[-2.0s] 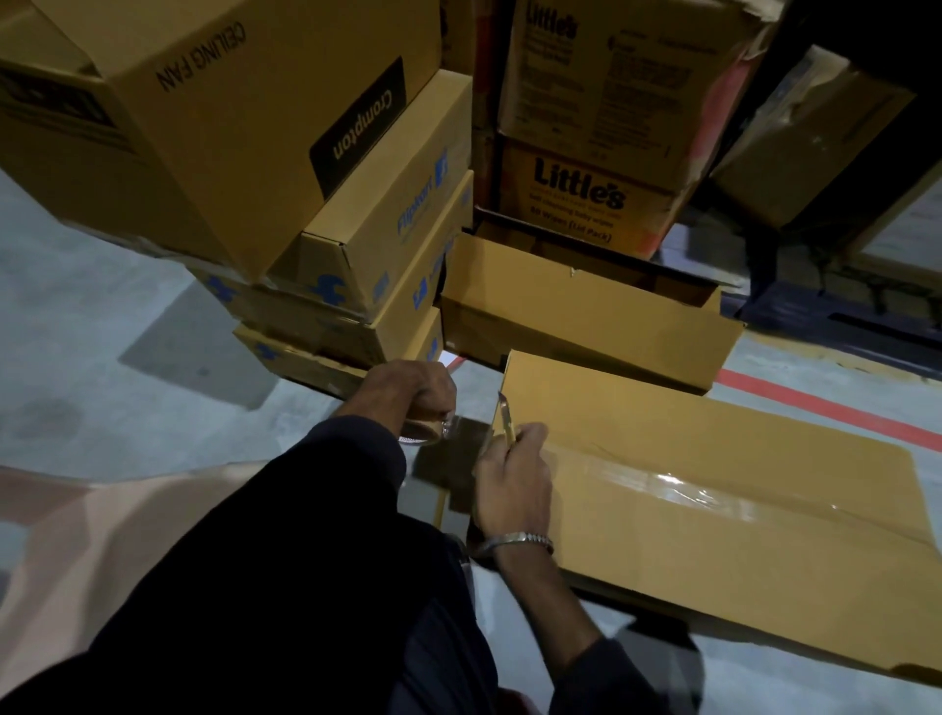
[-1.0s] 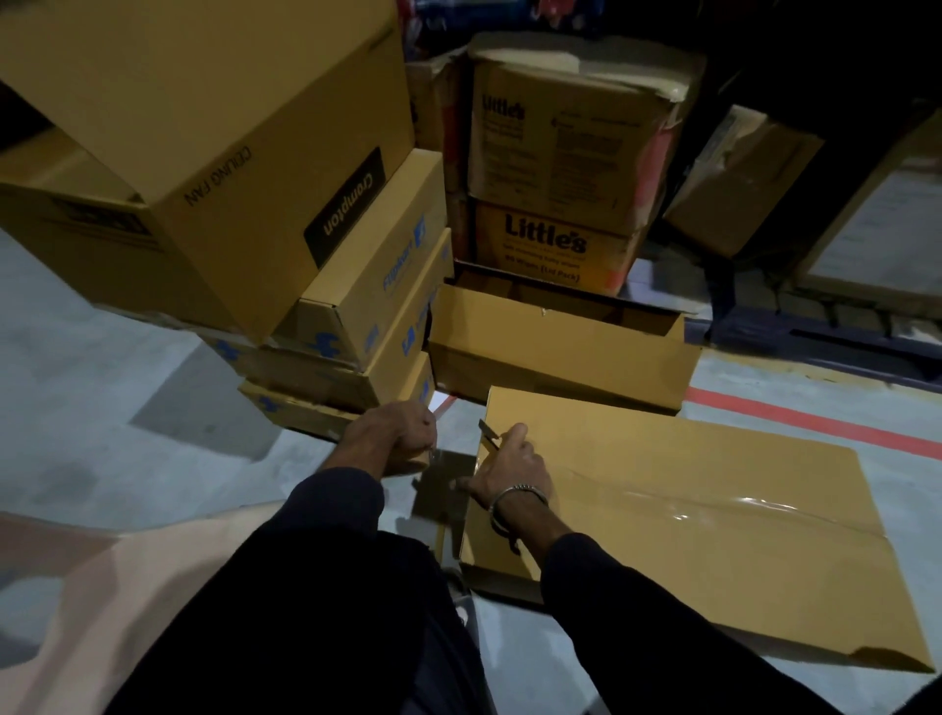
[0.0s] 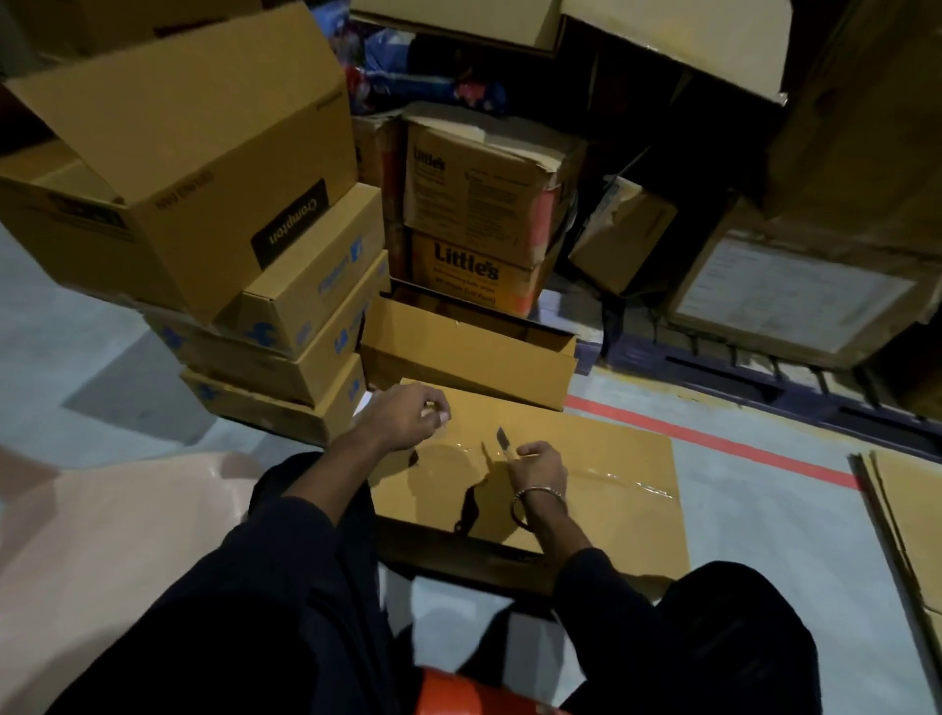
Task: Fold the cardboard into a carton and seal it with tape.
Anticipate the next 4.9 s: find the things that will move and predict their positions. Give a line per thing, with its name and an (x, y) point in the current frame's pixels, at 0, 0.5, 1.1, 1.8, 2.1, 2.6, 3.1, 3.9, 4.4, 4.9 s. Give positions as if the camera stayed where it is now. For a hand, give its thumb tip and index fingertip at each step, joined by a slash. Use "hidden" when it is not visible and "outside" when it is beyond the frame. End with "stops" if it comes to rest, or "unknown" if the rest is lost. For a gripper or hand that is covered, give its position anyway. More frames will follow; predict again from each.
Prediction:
roll of packing tape: (387, 435) (425, 441) (533, 467) (662, 500) (679, 481) (706, 546) (701, 542) (707, 546) (705, 549) (710, 596)
small wooden-handled knife: (508, 447) (533, 435) (545, 432) stops
left hand: (447, 419)/(447, 426) (450, 437)/(451, 442) (550, 446)/(558, 441) (688, 486)/(631, 468) (704, 486)/(682, 489) (720, 551)/(715, 548) (715, 552)/(711, 545) (727, 548)/(723, 553) (719, 548)/(712, 542) (725, 585)/(725, 590)
right hand: (516, 459)/(519, 450) (539, 438)/(542, 431) (581, 445)/(569, 453) (668, 459)/(669, 459) (676, 444)/(679, 445) (669, 429)/(676, 431) (663, 430)/(668, 435) (671, 431)/(666, 430) (680, 478)/(670, 477) (674, 486)/(670, 481)

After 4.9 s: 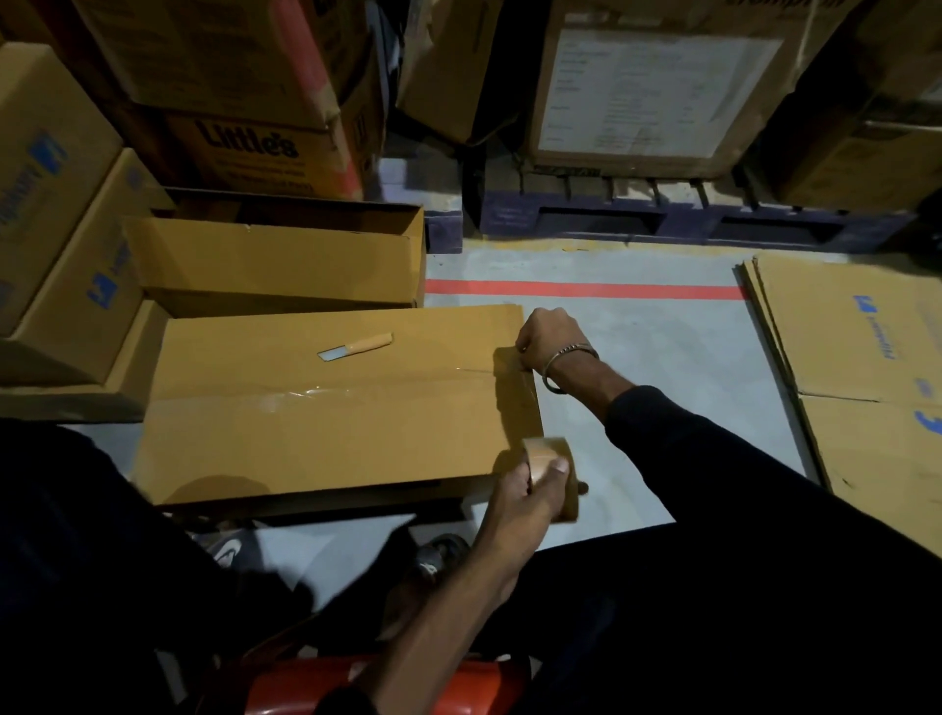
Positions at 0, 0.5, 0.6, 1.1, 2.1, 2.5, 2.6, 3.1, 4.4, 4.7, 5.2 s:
roll of packing tape: (551, 476) (547, 508) (547, 509) (552, 512) (545, 482) (545, 492) (542, 511) (543, 492) (549, 527) stops
small wooden-handled knife: (356, 346) (356, 346) (356, 346) (356, 346) (356, 346) (356, 346) (346, 333) (456, 331) (516, 409) (562, 421) (550, 464)
left hand: (562, 462)/(568, 463) (549, 499)/(568, 521) (550, 496)/(563, 516) (551, 500)/(547, 474) (555, 478)/(556, 476) (548, 470)/(549, 494) (530, 488)/(530, 508) (530, 489)/(538, 486) (541, 488)/(530, 483) (539, 492)/(540, 488) (535, 492)/(541, 492)
right hand: (526, 357)/(522, 353) (533, 358)/(522, 357) (537, 362)/(521, 356) (487, 443)/(528, 384) (484, 280)/(501, 294) (399, 305)/(407, 294) (375, 329)/(372, 316) (489, 348)/(492, 335) (527, 405)/(532, 410) (574, 419)/(576, 423) (564, 463)/(564, 460)

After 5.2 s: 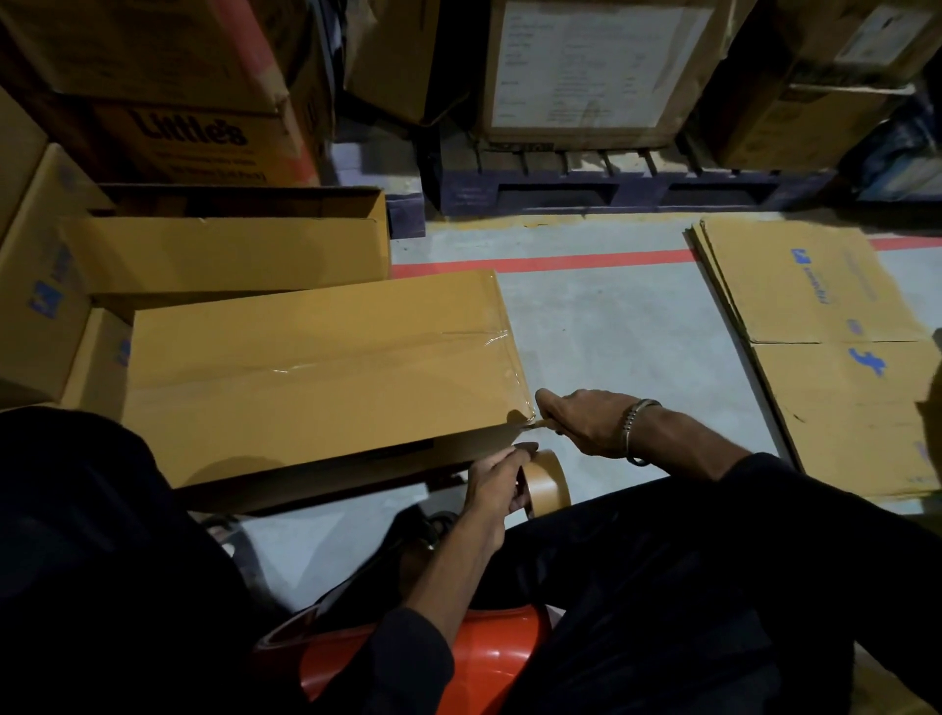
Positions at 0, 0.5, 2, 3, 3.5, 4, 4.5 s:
long taped cardboard carton: (324, 379) (324, 379) (334, 382) (350, 380) (414, 374) (428, 363) (428, 363)
roll of packing tape: (543, 484) (539, 484) (168, 429) (117, 426) (183, 428) (143, 372) (181, 402)
small wooden-handled knife: (542, 423) (578, 408) (496, 350) (400, 329) (454, 321) stops
left hand: (530, 452)/(536, 451) (532, 451)/(533, 452) (172, 368)/(178, 376) (107, 380)/(101, 394) (183, 381)/(191, 385) (143, 328)/(152, 325) (156, 364)/(164, 354)
right hand: (555, 421)/(555, 418) (598, 403)/(585, 391) (490, 361)/(513, 370) (421, 324)/(484, 306) (489, 296)/(523, 310) (291, 343)/(303, 332) (153, 356)/(164, 354)

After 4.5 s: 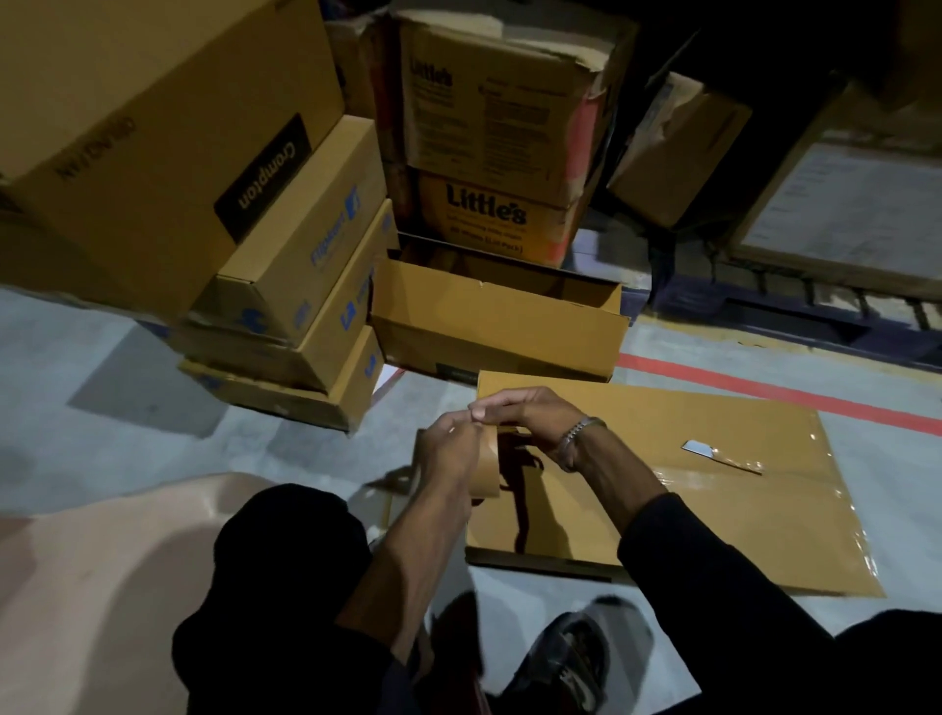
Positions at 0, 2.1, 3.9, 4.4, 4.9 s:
roll of packing tape: (483, 460) hidden hidden hidden (486, 574)

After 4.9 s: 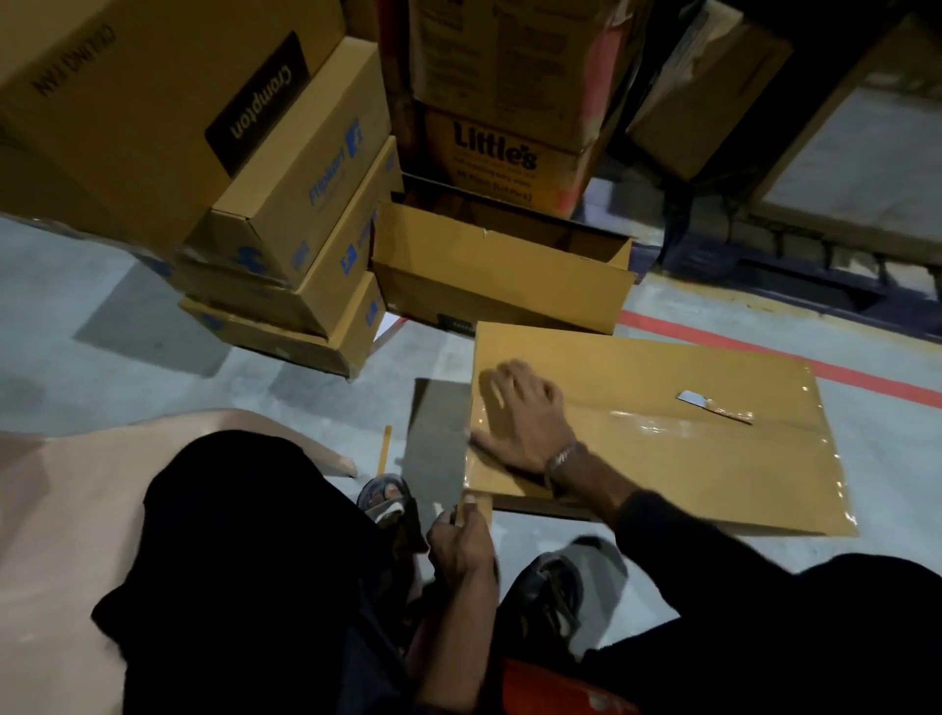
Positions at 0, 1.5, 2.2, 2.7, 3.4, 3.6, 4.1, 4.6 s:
roll of packing tape: (475, 515) (489, 583) (472, 566) (465, 556) (470, 558) (451, 571) (459, 557) (447, 560)
small wooden-handled knife: (714, 407) (699, 396) (499, 501) (477, 514) (490, 511) (516, 528) (475, 473) (475, 464)
left hand: (469, 499)/(472, 512) (464, 538)/(471, 529) (463, 529)/(471, 526) (464, 539)/(474, 528) (465, 534)/(475, 526) (456, 540)/(462, 539) (450, 530)/(455, 536) (449, 508)/(446, 519)
right hand: (469, 431)/(491, 370) (684, 421)/(688, 418) (498, 506)/(505, 518) (479, 525)/(499, 516) (516, 530)/(519, 520) (557, 533)/(556, 525) (464, 504)/(487, 456) (493, 489)/(489, 445)

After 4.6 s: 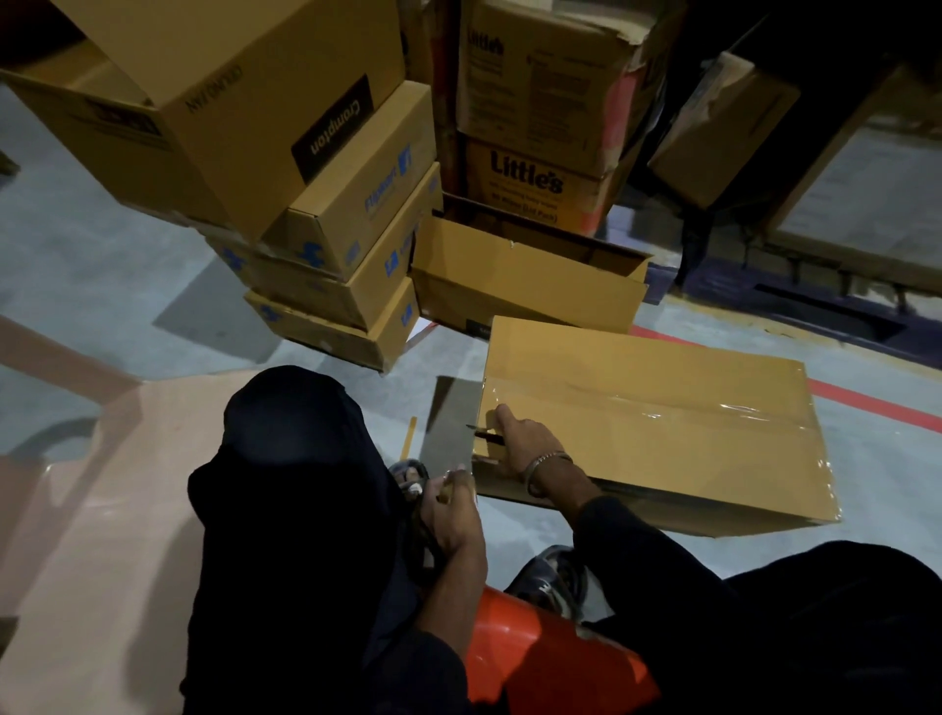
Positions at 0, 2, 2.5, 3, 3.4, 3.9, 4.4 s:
roll of packing tape: (458, 492) hidden hidden (136, 514) (155, 522) (155, 522) hidden
small wooden-handled knife: (489, 435) hidden (187, 488) (212, 465) (236, 468) hidden hidden
right hand: (504, 459)/(502, 420) (207, 484)/(213, 460) (206, 486)/(210, 475) (235, 487)/(225, 494) (296, 422)/(290, 430) (558, 343)/(550, 361) (618, 396)/(649, 371)

